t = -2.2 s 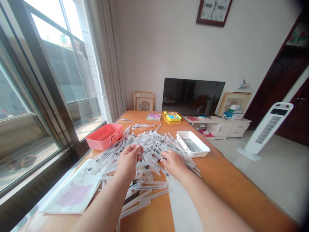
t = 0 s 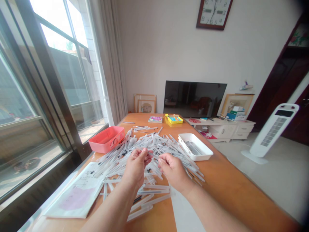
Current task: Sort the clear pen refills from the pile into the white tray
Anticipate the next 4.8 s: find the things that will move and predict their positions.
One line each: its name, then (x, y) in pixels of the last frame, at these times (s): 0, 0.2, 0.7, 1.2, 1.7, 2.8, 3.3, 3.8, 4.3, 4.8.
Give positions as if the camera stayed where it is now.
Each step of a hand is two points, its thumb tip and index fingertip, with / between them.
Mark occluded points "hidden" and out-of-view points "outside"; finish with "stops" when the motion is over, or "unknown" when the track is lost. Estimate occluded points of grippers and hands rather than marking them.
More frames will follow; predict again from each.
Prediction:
clear plastic pen: (154, 157) (155, 157) (154, 156) (160, 156) hidden hidden hidden hidden hidden hidden
left hand: (150, 148)/(146, 153) (150, 148)/(146, 153) (151, 149)/(146, 154) (150, 148)/(147, 151) (145, 148)/(142, 148) (141, 147)/(138, 148) (143, 149)/(140, 148) (142, 167)/(145, 165) (145, 165)/(145, 165) (137, 148)/(134, 147)
right hand: (160, 160)/(158, 162) (161, 160)/(159, 162) (161, 160)/(158, 162) (164, 157)/(163, 156) (199, 150)/(198, 151) (169, 173)/(170, 173) (164, 163)/(158, 160) (166, 162)/(164, 162) (168, 161)/(168, 162) (174, 154)/(174, 157)

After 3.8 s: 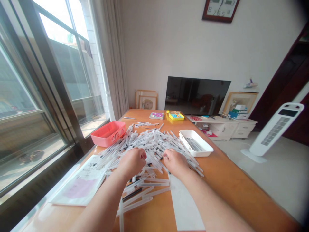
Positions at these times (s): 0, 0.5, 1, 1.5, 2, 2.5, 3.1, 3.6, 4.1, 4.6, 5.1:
clear plastic pen: hidden hidden (133, 145) (136, 149) (139, 148) (151, 149) (157, 155) (153, 149) (154, 150) (159, 154) (162, 154)
left hand: (143, 161)/(146, 159) (146, 159)/(146, 159) (139, 142)/(135, 142) (132, 144)/(129, 144) (134, 145)/(132, 145) (150, 148)/(146, 147) (163, 156)/(162, 160) (156, 151)/(155, 154) (157, 152)/(157, 155) (161, 156)/(161, 159) (162, 158)/(162, 160)
right hand: (167, 157)/(164, 157) (168, 156)/(169, 157) (175, 149)/(174, 152) (177, 147)/(178, 152) (173, 148)/(174, 153) (169, 148)/(166, 145) (173, 144)/(172, 147) (167, 159)/(162, 160) (169, 162)/(167, 165) (171, 148)/(170, 148) (174, 145)/(172, 145)

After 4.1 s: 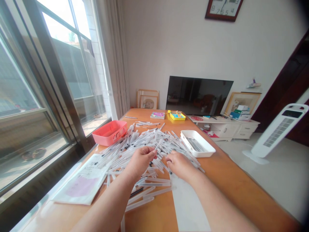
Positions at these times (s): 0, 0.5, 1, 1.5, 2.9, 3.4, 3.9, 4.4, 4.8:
clear plastic pen: (155, 150) (161, 153) (163, 154) (163, 154) (165, 157) stops
left hand: (158, 151)/(158, 155) (163, 156)/(162, 159) (164, 158)/(163, 160) (164, 159)/(163, 160) (165, 161)/(163, 164) (165, 161)/(162, 163) (165, 161)/(162, 164) (165, 157)/(163, 168) (167, 159)/(162, 163)
right hand: (170, 162)/(168, 165) (173, 148)/(172, 147) (175, 145)/(173, 144) (174, 145)/(172, 145) (174, 145)/(177, 155) (175, 144)/(175, 153) (175, 144)/(173, 150) (173, 144)/(174, 153) (172, 145)/(172, 153)

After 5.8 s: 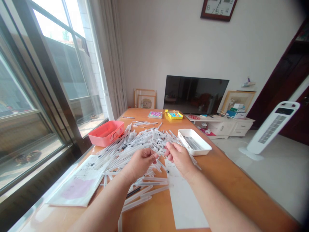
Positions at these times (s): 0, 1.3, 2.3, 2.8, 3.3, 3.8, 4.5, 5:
clear plastic pen: (161, 153) (149, 147) (150, 148) (153, 149) (154, 148) (154, 148) (155, 148) (158, 148)
left hand: (159, 154)/(157, 160) (141, 141)/(137, 144) (144, 141)/(139, 145) (148, 142)/(144, 146) (148, 142)/(145, 146) (147, 142)/(145, 146) (147, 141)/(145, 145) (150, 143)/(148, 144)
right hand: (168, 144)/(166, 150) (160, 155)/(158, 150) (158, 152)/(159, 154) (159, 152)/(160, 153) (160, 150)/(161, 152) (160, 150)/(162, 151) (160, 149)/(161, 151) (164, 150)/(163, 152)

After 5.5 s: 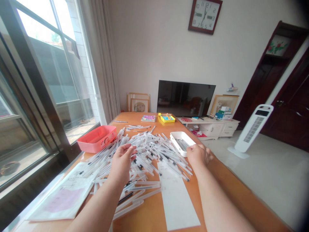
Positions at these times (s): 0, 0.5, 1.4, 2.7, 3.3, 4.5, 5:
clear pen barrel: hidden hidden hidden (143, 166) (144, 161) (133, 149) (139, 154)
left hand: (135, 146)/(132, 145) (133, 146)/(130, 146) (127, 144)/(124, 143) (122, 144)/(119, 143) (143, 152)/(143, 158) (138, 149)/(136, 156) (139, 157)/(139, 161)
right hand: (190, 148)/(190, 150) (190, 147)/(188, 149) (159, 164)/(158, 166) (149, 168)/(151, 169) (148, 162)/(148, 162) (164, 145)/(162, 143) (171, 140)/(168, 139)

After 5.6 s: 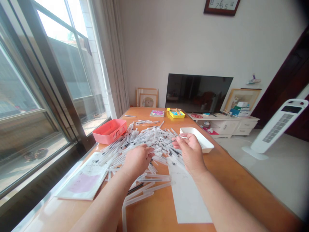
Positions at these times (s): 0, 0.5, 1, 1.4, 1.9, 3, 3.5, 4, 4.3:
right hand: (179, 137)/(180, 136) (170, 149)/(165, 147) (170, 153)/(166, 153) (167, 152)/(164, 151) (166, 156)/(167, 153) (173, 152)/(170, 151) (168, 151)/(164, 149) (170, 154)/(166, 154) (167, 152)/(163, 152)

